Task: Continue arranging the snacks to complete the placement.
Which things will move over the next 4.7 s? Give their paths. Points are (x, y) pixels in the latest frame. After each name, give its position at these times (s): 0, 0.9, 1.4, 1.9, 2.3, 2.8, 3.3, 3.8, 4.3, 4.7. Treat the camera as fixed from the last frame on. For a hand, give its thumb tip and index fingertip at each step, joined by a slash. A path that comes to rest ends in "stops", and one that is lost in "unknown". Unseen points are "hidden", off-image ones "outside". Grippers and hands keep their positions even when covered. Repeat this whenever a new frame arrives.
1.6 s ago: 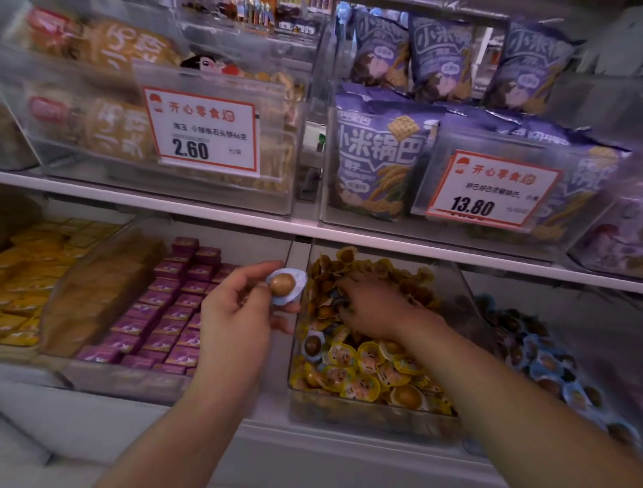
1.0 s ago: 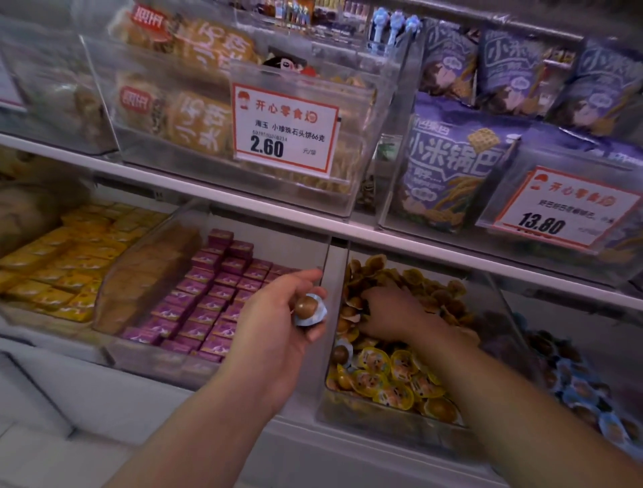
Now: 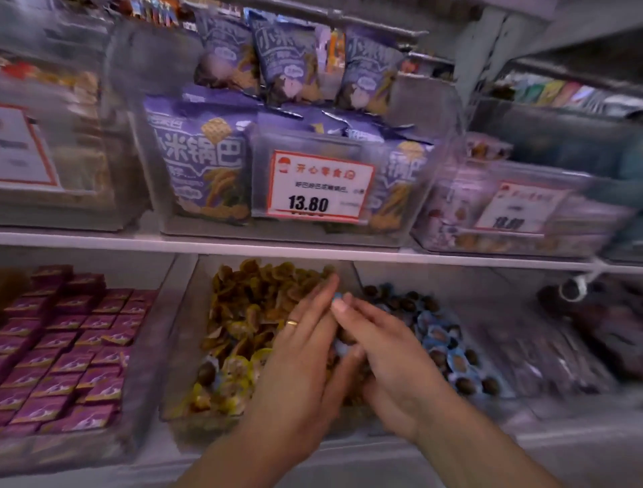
blue chocolate snack cup: (207, 372) (207, 372) (219, 366) (248, 305) (233, 328) (253, 323) (277, 316) (278, 329) (238, 333) (231, 332)
blue chocolate snack cup: hidden hidden hidden hidden hidden hidden hidden (238, 308) (238, 308) (257, 318)
left hand: (363, 342)/(355, 288) (202, 320)/(215, 304) (182, 359)/(201, 331) (183, 357)/(198, 332) (184, 356)/(200, 331) (181, 355)/(200, 333) (205, 340)/(219, 318) (302, 360)/(284, 300) (254, 333)/(242, 328) (243, 320)/(243, 312)
right hand: (333, 304)/(315, 298) (364, 284)/(347, 278) (205, 380)/(195, 351) (242, 319)/(242, 313) (225, 344)/(228, 320) (175, 339)/(213, 341) (244, 296)/(241, 292) (280, 302)/(269, 307) (272, 284)/(260, 285) (237, 338)/(239, 324)

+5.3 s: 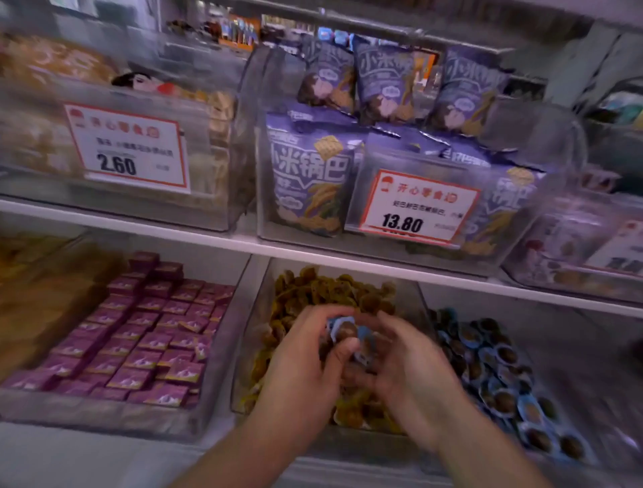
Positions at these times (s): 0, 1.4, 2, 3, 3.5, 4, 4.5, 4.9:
left hand: (350, 339)/(354, 313) (358, 347)/(369, 323) (344, 343)/(347, 320) (288, 328)/(292, 310) (247, 356)/(248, 316) stops
right hand: (371, 315)/(348, 320) (428, 345)/(413, 329) (424, 349)/(411, 329) (482, 322)/(462, 326) (277, 356)/(261, 391) (287, 348)/(272, 358) (249, 387)/(255, 392) (233, 399)/(242, 396)

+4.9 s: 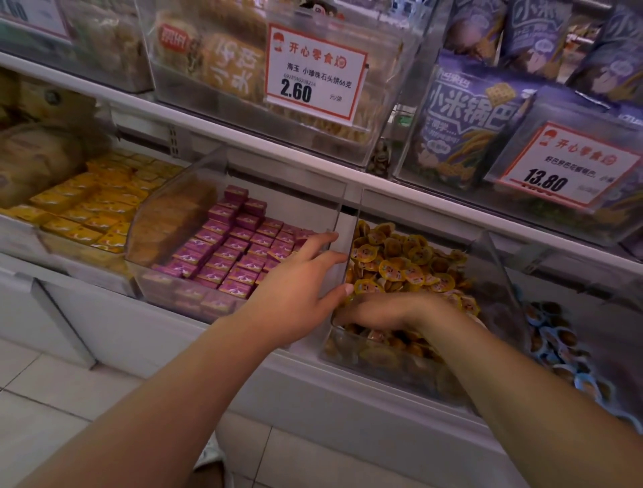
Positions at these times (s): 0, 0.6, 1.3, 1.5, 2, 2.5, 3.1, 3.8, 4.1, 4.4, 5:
blue chocolate snack cup: hidden hidden (369, 282) (425, 255) (437, 283) (455, 296) (376, 264) (339, 253) (343, 253) (420, 277) (551, 287)
blue chocolate snack cup: hidden hidden hidden hidden (431, 309) (400, 284) (365, 287) hidden hidden hidden hidden
blue chocolate snack cup: hidden hidden hidden hidden hidden hidden (362, 327) (344, 325) (361, 287) (431, 250) (609, 322)
left hand: (351, 285)/(348, 252) (352, 284)/(350, 251) (355, 277)/(356, 251) (420, 298)/(431, 271) (432, 304)/(443, 271) (416, 273)/(418, 275) (383, 238)/(397, 254) (336, 227)/(353, 236) (343, 224)/(357, 234) (434, 251)/(429, 246) (556, 309)/(547, 262)
right hand: (327, 319)/(324, 322) (335, 332)/(339, 343) (365, 294)/(362, 279) (419, 258)/(410, 256) (431, 290)/(419, 283) (456, 280)/(448, 261) (413, 257)/(397, 223) (333, 342)/(335, 337) (356, 295)/(353, 289) (441, 279)/(412, 279) (550, 281)/(540, 283)

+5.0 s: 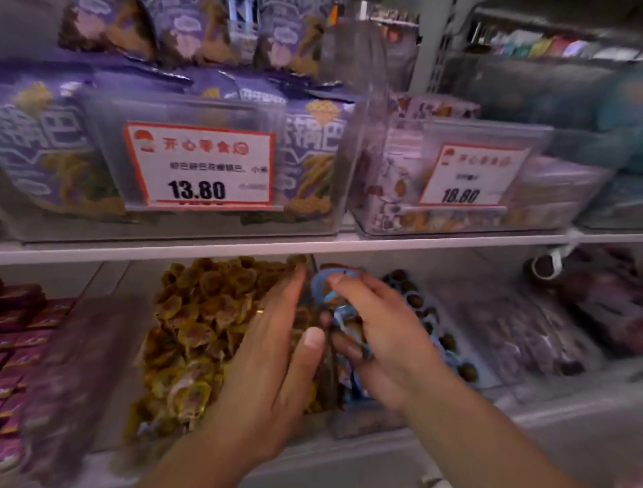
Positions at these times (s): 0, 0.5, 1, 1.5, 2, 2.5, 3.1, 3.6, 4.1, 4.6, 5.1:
blue chocolate snack cup: hidden hidden hidden (155, 422) (170, 417) (238, 348) (262, 367) (258, 376) (246, 378) (240, 361) (245, 342)
blue chocolate snack cup: hidden hidden hidden hidden hidden hidden hidden (217, 401) (232, 408) hidden hidden
left hand: (313, 323)/(305, 266) (242, 307)/(253, 300) (88, 379)/(113, 349) (91, 381)/(110, 354) (89, 377)/(110, 351) (233, 407)/(248, 409) (213, 372)/(235, 371) (199, 396)/(226, 395) (221, 414)/(234, 386) (259, 402)/(266, 391) (245, 379)/(225, 400)
right hand: (329, 279)/(321, 285) (413, 265)/(400, 263) (156, 418)/(135, 434) (142, 441)/(134, 433) (164, 443)/(152, 430) (237, 341)/(237, 320) (255, 379)/(246, 349) (250, 382)/(239, 360) (239, 384)/(228, 368) (235, 362)/(226, 347) (240, 336)/(238, 321)

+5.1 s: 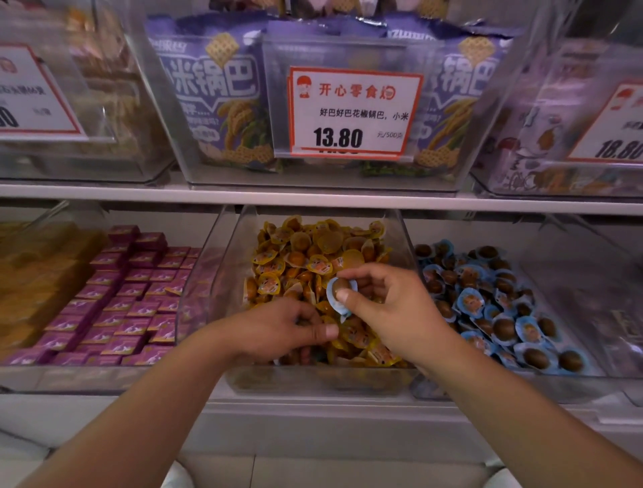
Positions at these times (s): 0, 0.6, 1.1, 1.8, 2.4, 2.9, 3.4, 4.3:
blue chocolate snack cup: (342, 295) (344, 289) (374, 275) hidden hidden hidden hidden hidden
blue chocolate snack cup: hidden (289, 284) (363, 309) hidden hidden hidden hidden hidden
blue chocolate snack cup: hidden hidden hidden hidden hidden (331, 342) (359, 296) hidden
left hand: (341, 328)/(320, 344) (298, 261)/(313, 253) (392, 327)/(360, 216) (310, 324)/(312, 347) (337, 359)/(341, 354) (325, 326)/(318, 331) (369, 315)/(360, 300) (409, 366)/(398, 287)
right hand: (338, 288)/(336, 275) (347, 277)/(338, 274) (340, 278)/(329, 272) (439, 262)/(429, 263) (349, 303)/(322, 316) (348, 296)/(325, 303) (356, 256)/(317, 263) (431, 282)/(427, 269)

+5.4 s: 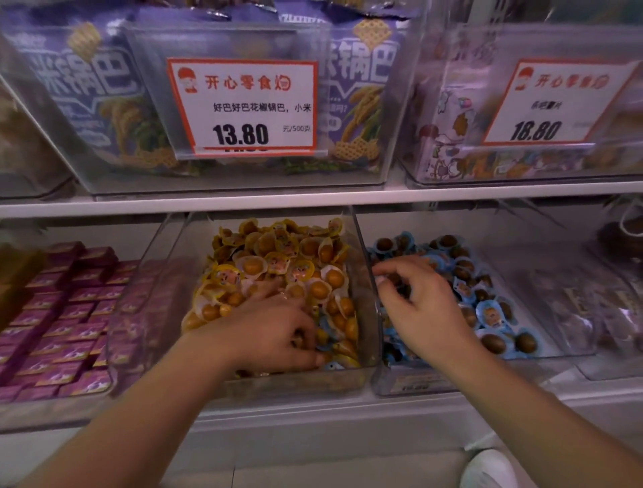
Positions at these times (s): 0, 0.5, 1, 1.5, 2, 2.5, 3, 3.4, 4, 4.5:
handful of yellow snack cups: hidden hidden hidden (342, 333) (323, 299) (242, 294) hidden hidden hidden hidden
blue chocolate snack cups: hidden hidden hidden hidden hidden hidden (297, 270) (302, 266) (315, 256) (395, 289)
left hand: (325, 357)/(311, 350) (333, 346)/(328, 312) (348, 356)/(354, 301) (352, 361)/(353, 326) (344, 321)/(343, 320) (254, 265)/(264, 267) (231, 275)/(241, 254) (246, 286)/(248, 254) (274, 303)/(275, 295) (303, 318)/(290, 316)
right hand: (379, 276)/(370, 271) (378, 278)/(368, 274) (379, 278)/(367, 274) (380, 278)/(368, 275) (387, 269)/(374, 264) (257, 299)/(260, 267) (293, 328)/(282, 295) (300, 263)/(291, 240) (308, 254)/(294, 239) (383, 277)/(381, 274)

